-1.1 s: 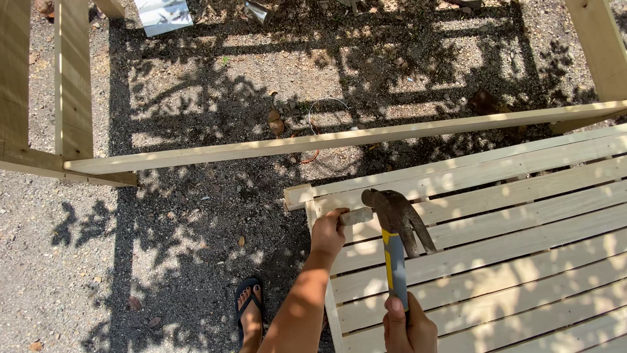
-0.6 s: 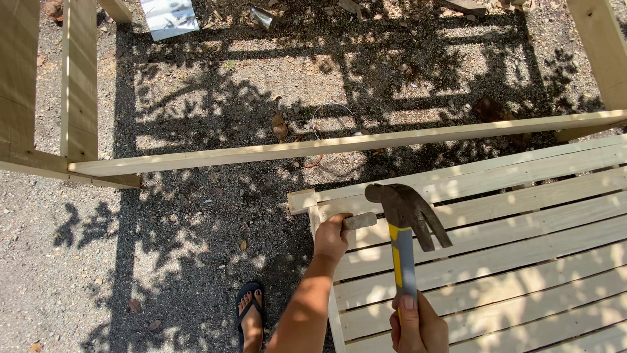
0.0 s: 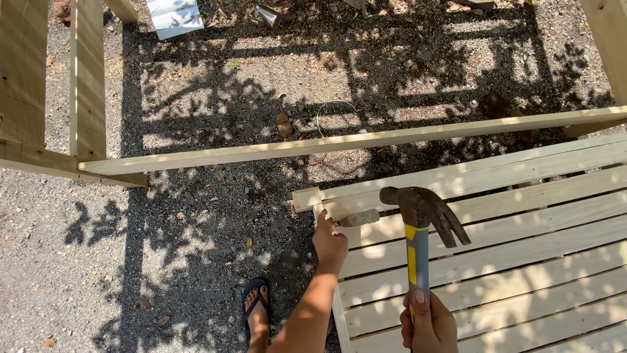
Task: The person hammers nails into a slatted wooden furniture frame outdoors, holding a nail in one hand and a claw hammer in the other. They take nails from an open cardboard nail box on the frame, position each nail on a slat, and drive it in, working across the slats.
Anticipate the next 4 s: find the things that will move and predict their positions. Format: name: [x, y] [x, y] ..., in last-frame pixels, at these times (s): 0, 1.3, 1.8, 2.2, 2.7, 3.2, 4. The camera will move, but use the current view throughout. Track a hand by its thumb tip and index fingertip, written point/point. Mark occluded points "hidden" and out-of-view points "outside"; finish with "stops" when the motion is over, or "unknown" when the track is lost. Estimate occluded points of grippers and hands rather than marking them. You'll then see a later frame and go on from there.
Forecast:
claw hammer with yellow and gray handle: [418, 250] [471, 298] [479, 265] [469, 244] [391, 268] [345, 243] [368, 250]
small chisel-like tool with pale handle: [360, 219] [367, 222] [371, 218] stops
left hand: [341, 211]/[330, 196] [353, 205]/[371, 202] [354, 204]/[363, 209] [349, 198]/[363, 200] [324, 226]/[344, 230] [280, 227]/[293, 230] [275, 235]/[284, 235]
right hand: [419, 286]/[406, 308] [434, 329]/[417, 323] [458, 309]/[433, 310] [459, 297]/[432, 304] [392, 304]/[382, 317] [345, 261]/[347, 270] [363, 270]/[358, 279]

